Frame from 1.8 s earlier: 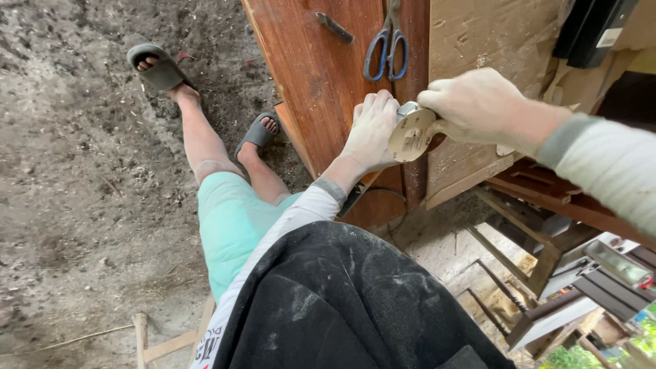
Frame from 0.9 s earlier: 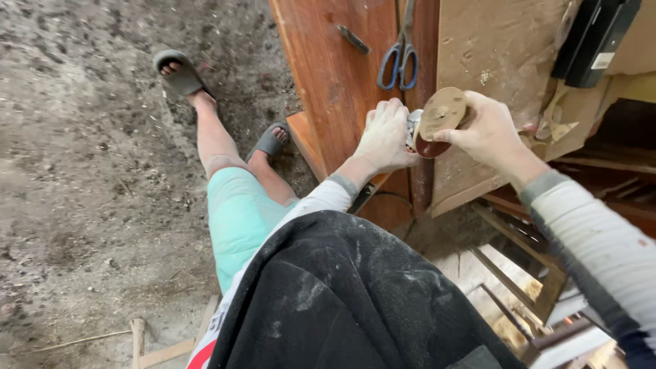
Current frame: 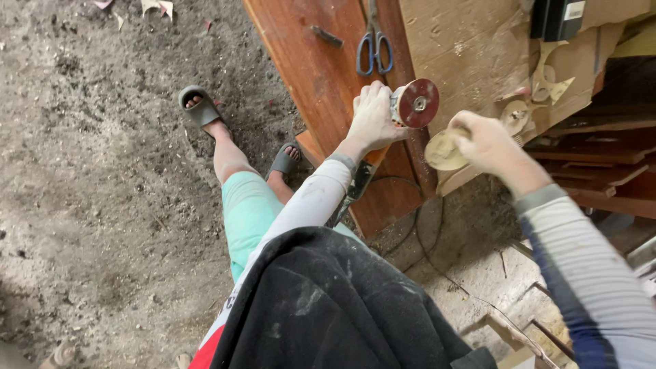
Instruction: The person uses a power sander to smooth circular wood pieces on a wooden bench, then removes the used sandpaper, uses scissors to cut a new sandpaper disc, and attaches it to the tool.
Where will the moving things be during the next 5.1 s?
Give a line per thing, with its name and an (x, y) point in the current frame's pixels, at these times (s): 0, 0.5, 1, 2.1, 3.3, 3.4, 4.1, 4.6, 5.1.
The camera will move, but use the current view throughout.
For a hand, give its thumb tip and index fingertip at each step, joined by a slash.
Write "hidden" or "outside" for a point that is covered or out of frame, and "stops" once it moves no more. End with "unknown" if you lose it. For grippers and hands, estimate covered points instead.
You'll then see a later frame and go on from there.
dark red sandpaper disc: (418, 104) (420, 102) (417, 105) (417, 100) (408, 104) (404, 104) (413, 105) (420, 105) (420, 102)
worn tan sanding disc: (448, 150) (418, 153) stops
small metal lock nut: (419, 104) (418, 105) hidden (408, 104) (400, 107) (398, 107) (413, 108) (420, 109) (419, 105)
right hand: (456, 136)/(452, 127) (422, 106)/(440, 83) (420, 111)/(417, 88) (427, 107)/(433, 93) (413, 105)/(419, 87) (411, 106)/(417, 91) (418, 105)/(426, 89) (424, 107)/(441, 97) (423, 104)/(424, 85)

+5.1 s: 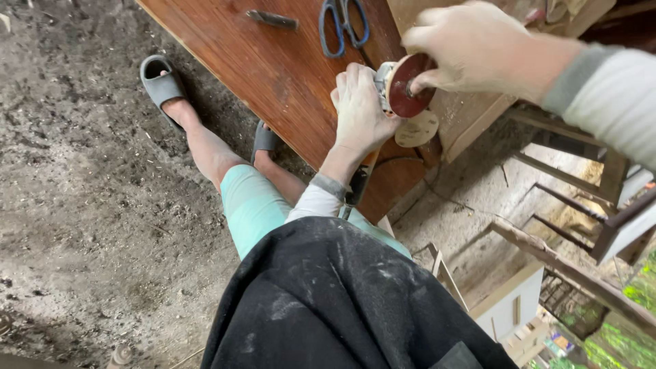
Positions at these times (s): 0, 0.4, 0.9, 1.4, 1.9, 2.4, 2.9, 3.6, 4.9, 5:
orange angle grinder: (373, 149) (367, 143) (370, 147) (368, 142) (368, 142) (368, 142) (368, 142) (368, 142) (355, 141) (353, 140)
dark red sandpaper disc: (412, 86) (402, 79) (412, 92) (412, 92) (407, 90) (423, 98) (433, 113) stops
small metal lock nut: (411, 88) (400, 80) (413, 93) (413, 93) (411, 93) (380, 166) (381, 162) (383, 155) (396, 160) (400, 163)
left hand: (407, 111)/(375, 79) (409, 109)/(370, 78) (406, 117)/(359, 60) (358, 115)/(351, 111) (387, 81)/(374, 66) (399, 123)/(416, 67) (302, 154)/(296, 127) (264, 213)/(252, 195) (336, 201)/(314, 176) (333, 200)/(312, 173)
right hand: (416, 91)/(414, 63) (414, 89)/(431, 74) (447, 79)/(453, 52) (446, 137)/(455, 127) (416, 98)/(427, 92) (385, 166)/(385, 164) outside (391, 171)/(399, 168) (384, 153)/(390, 151) (384, 153)/(387, 150)

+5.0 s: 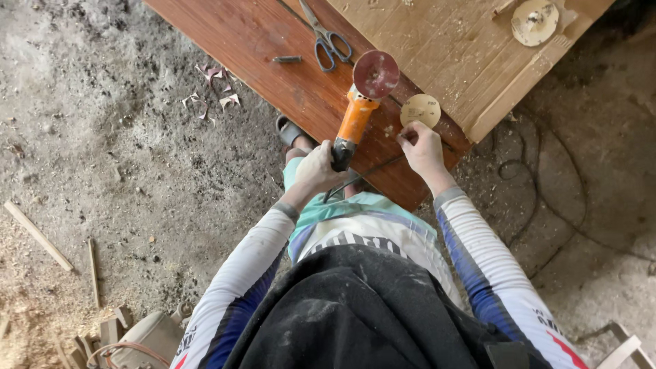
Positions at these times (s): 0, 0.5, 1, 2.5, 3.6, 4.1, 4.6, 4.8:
dark red sandpaper disc: (376, 74) (374, 70) (374, 71) (389, 146) stops
worn tan sanding disc: (420, 113) (420, 113) (420, 113) (420, 113) (420, 113) (420, 113) (423, 101) (396, 93)
worn tan sanding disc: hidden hidden hidden (374, 72) (464, 52) (465, 30) stops
left hand: (348, 171)/(331, 152) (350, 83)/(346, 58) (346, 84)/(346, 60) (354, 65)/(358, 56) (335, 81)/(338, 70) (328, 105)/(332, 94) (345, 109)/(349, 101) (362, 96)/(366, 87)
right hand: (400, 135)/(404, 133) (366, 100)/(393, 46) (362, 99)/(382, 50) (361, 100)/(383, 67) (483, 60)/(468, 55) (441, 92)/(455, 82) (432, 106)/(442, 108) (422, 109)/(425, 106)

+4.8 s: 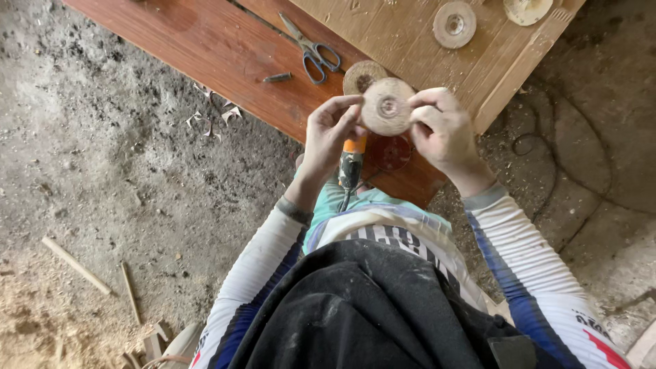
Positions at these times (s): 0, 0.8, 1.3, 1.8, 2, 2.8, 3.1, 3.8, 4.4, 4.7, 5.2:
dark red sandpaper disc: (393, 152) (393, 152) (393, 152) (393, 152) (393, 152) (393, 152) (393, 152) (389, 150) (381, 72) (380, 75) (364, 86)
worn tan sanding disc: (388, 107) (366, 83) (365, 85) (367, 87) (363, 87) (363, 83) (360, 90) (361, 85) (356, 89) (360, 85) (360, 85)
left hand: (354, 113)/(358, 103) (351, 87)/(342, 83) (358, 86)/(343, 71) (363, 84)/(360, 59) (362, 89)/(352, 63) (359, 80)/(349, 70) (356, 85)/(349, 75) (358, 87)/(353, 63) (357, 88)/(343, 73) (345, 82)/(342, 70) (355, 90)/(342, 70)
right hand: (416, 120)/(418, 118) (374, 86)/(387, 61) (372, 88)/(382, 68) (367, 81)/(375, 59) (365, 84)/(372, 70) (366, 79)/(377, 63) (364, 83)/(380, 77) (392, 164)/(397, 137) (383, 78)/(389, 52) (386, 83)/(395, 49) (371, 91)/(381, 63)

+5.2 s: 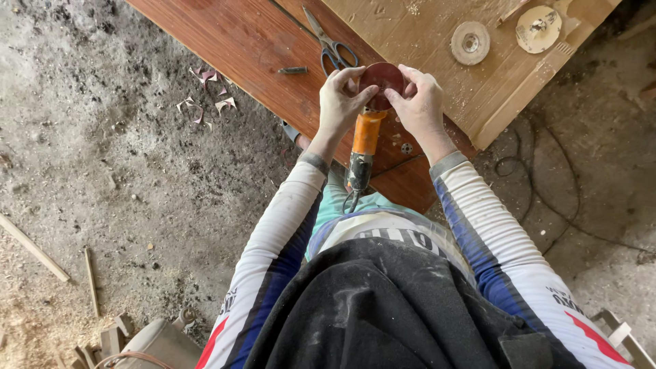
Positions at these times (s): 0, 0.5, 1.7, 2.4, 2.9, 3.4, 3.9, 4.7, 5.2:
blue-handled scissors: (327, 43) (327, 43) (327, 43) (329, 42) (300, 24) (388, 160) (411, 165) (421, 163) (452, 132)
dark red sandpaper disc: (381, 86) (381, 86) (397, 110) (280, 171) (221, 179) (323, 148) (380, 146) (397, 149) (371, 139)
left hand: (372, 89)/(361, 68) (374, 87)/(365, 70) (387, 114)/(384, 105) (286, 177)/(276, 173) (229, 180)/(227, 180) (326, 168)/(292, 128) (378, 170)/(340, 103) (387, 165)/(353, 88) (367, 151)/(337, 104)
right hand: (387, 93)/(401, 66) (413, 155)/(416, 140) (426, 120)/(434, 97) (315, 79)/(319, 62) (302, 49)/(302, 43) (377, 212)/(383, 139) (409, 216)/(432, 154) (421, 211)/(452, 153) (442, 147)/(461, 142)

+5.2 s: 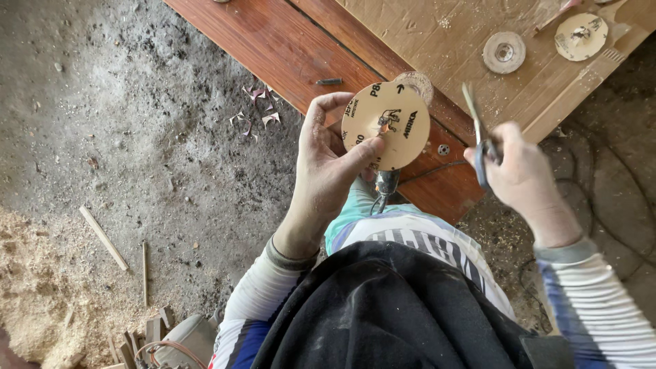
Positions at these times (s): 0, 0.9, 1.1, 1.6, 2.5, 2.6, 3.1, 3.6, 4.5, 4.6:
blue-handled scissors: (480, 135) (460, 169) (462, 168) (485, 164) (486, 73) stops
dark red sandpaper disc: (385, 126) (421, 132) (423, 132) (429, 131) (407, 98) (417, 91) (408, 90) stops
left hand: (381, 137)/(357, 96) (407, 144)/(397, 118) (410, 142)/(398, 119) (415, 144)/(406, 122) (390, 110)/(398, 100) (396, 105)/(410, 96) (395, 97)/(392, 78) (396, 95)/(396, 77) (401, 92)/(392, 75) (400, 92)/(392, 76)
right hand: (468, 148)/(488, 144) (452, 203)/(478, 158) (453, 204)/(481, 161) (466, 191)/(484, 155) (460, 84)/(442, 96) (432, 90)/(428, 92) (415, 94)/(427, 74) (414, 89)/(425, 73) stops

